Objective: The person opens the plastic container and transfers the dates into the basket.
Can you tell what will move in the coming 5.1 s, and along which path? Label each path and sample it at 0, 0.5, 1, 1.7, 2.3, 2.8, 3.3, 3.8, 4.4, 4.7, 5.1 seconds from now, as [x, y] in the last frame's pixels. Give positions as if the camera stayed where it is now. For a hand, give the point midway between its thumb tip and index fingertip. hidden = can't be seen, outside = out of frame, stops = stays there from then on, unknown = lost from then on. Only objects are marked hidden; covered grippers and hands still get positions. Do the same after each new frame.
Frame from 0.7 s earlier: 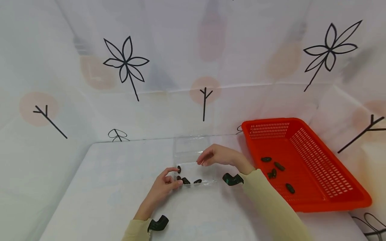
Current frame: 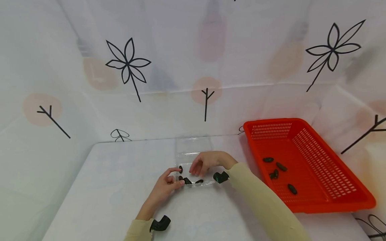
dark green date: [200, 181] [200, 181] [198, 182] [197, 174] [200, 166] [214, 161] [239, 153] [264, 152] [277, 163] [269, 171] [269, 171]
right hand: [201, 176] [204, 182] [205, 183] [200, 174] [204, 166] [217, 161] [243, 152] [270, 152] [283, 162] stops

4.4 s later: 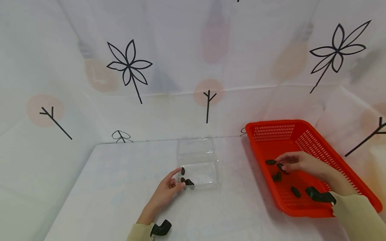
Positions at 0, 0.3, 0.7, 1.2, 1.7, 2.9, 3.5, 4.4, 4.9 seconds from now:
dark green date: [280, 165] [272, 174] stops
right hand: [286, 164] [286, 163] [287, 161] [282, 160] [263, 161] [219, 169] [202, 178] [200, 183] [200, 183]

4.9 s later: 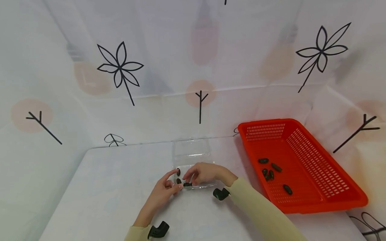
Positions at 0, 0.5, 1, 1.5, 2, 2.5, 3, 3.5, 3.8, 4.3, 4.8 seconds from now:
dark green date: [188, 184] [190, 184] [190, 183] [190, 183] [189, 179] [193, 171] [198, 166] [213, 160] [224, 157] [248, 154] [268, 157]
right hand: [194, 184] [195, 184] [195, 185] [196, 184] [194, 180] [197, 172] [203, 167] [218, 161] [230, 158] [254, 154] [275, 157]

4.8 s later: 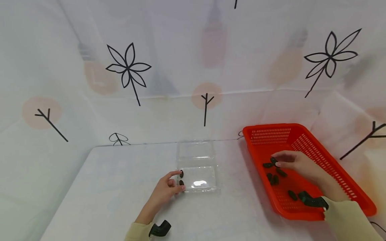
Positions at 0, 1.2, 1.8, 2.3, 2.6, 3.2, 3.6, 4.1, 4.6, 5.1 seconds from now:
dark green date: [274, 161] [268, 171] stops
right hand: [280, 161] [282, 166] [281, 163] [275, 159] [265, 160] [244, 169] [226, 175] [203, 180] [192, 177] [190, 171]

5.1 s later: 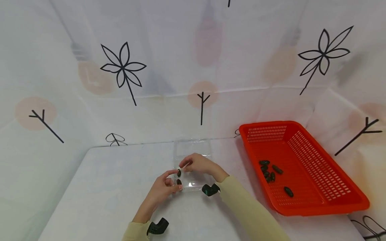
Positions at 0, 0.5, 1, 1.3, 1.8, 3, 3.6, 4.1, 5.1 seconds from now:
dark green date: [179, 173] [179, 175] [179, 176] [179, 175] [183, 177] [195, 162] [204, 157] [212, 153] [274, 159]
right hand: [187, 170] [184, 173] [185, 176] [184, 178] [187, 180] [199, 163] [208, 157] [217, 153] [277, 160]

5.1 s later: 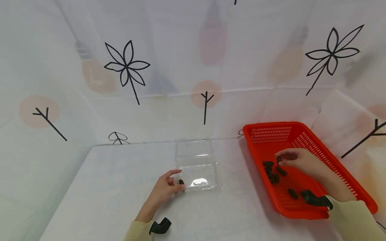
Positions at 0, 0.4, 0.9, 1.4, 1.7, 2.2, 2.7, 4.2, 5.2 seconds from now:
dark green date: [279, 161] [284, 165] [274, 171] [274, 171] [274, 171] [274, 171] [274, 171] [274, 171] hidden
dark green date: [182, 182] [182, 182] [182, 182] [182, 182] [182, 182] [182, 182] [182, 182] [192, 181] [220, 158]
right hand: [282, 161] [289, 166] [284, 161] [251, 156] [227, 159] [204, 166] [194, 179] [196, 181] [224, 157]

